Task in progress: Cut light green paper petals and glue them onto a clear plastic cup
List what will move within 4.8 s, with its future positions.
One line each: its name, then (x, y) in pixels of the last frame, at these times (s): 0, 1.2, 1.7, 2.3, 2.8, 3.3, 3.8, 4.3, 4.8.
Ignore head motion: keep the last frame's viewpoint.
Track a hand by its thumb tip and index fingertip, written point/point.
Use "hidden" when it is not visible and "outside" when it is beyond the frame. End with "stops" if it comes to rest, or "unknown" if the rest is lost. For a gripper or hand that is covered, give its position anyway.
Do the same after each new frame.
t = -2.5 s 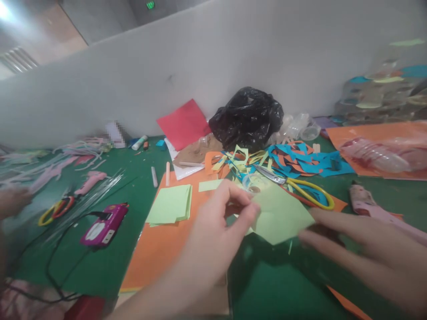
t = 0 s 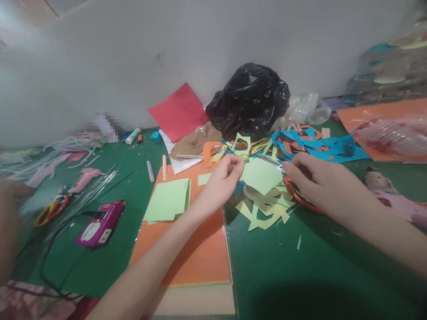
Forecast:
light green paper petal: (262, 175) (261, 175) (261, 175) (261, 175) (261, 175) (255, 168) (251, 170) (256, 177) (256, 177)
right hand: (282, 166)/(299, 180) (286, 182)/(276, 162) (300, 167)/(292, 152) (307, 159)/(300, 150) (284, 178)/(274, 169) (243, 201)/(246, 169) (245, 201)/(244, 173) (256, 204)/(255, 166) (255, 202)/(251, 170)

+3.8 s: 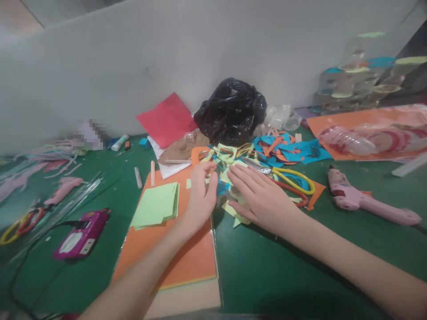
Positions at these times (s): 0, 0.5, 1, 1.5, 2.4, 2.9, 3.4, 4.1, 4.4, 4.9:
light green paper petal: (234, 172) (238, 177) (238, 178) (238, 179) (238, 180) (239, 180) (242, 176) stops
left hand: (215, 172)/(216, 167) (232, 189)/(238, 170) (232, 190)/(238, 168) (235, 192)/(240, 169) (236, 193)/(240, 170) (236, 193)/(240, 170) (231, 189)/(236, 170) (229, 188)/(235, 172) stops
right hand: (229, 200)/(228, 175) (238, 202)/(237, 168) (238, 201)/(234, 172) (239, 200)/(236, 173) (238, 199)/(235, 174) (240, 197)/(235, 172) (263, 181)/(249, 170) stops

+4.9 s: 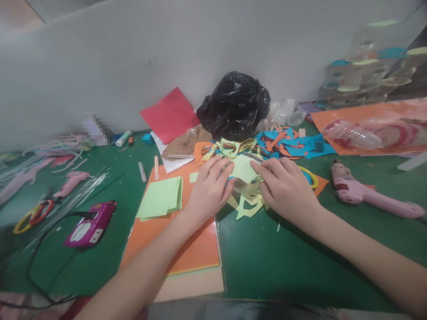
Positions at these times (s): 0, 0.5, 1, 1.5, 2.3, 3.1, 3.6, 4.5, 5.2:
left hand: (231, 179)/(236, 166) (231, 180)/(237, 168) (230, 180)/(238, 166) (228, 181)/(238, 166) (228, 181)/(241, 172) (229, 181)/(241, 173) (230, 181)/(240, 174) stops
right hand: (263, 176)/(253, 164) (262, 177)/(252, 163) (263, 178)/(252, 163) (261, 178)/(251, 163) (261, 179)/(250, 167) (263, 179)/(250, 170) (262, 179)/(250, 170) (252, 186)/(240, 174) (251, 189)/(239, 175)

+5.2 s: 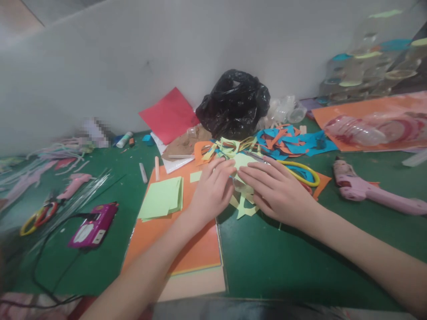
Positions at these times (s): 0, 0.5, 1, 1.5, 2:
left hand: (228, 180)/(238, 172) (237, 175)/(244, 161) (245, 186)/(246, 162) (236, 183)/(251, 172) (236, 184)/(247, 174)
right hand: (252, 189)/(239, 174) (253, 189)/(238, 177) (282, 164)/(284, 164) (281, 174)/(288, 173) (275, 167)/(282, 166)

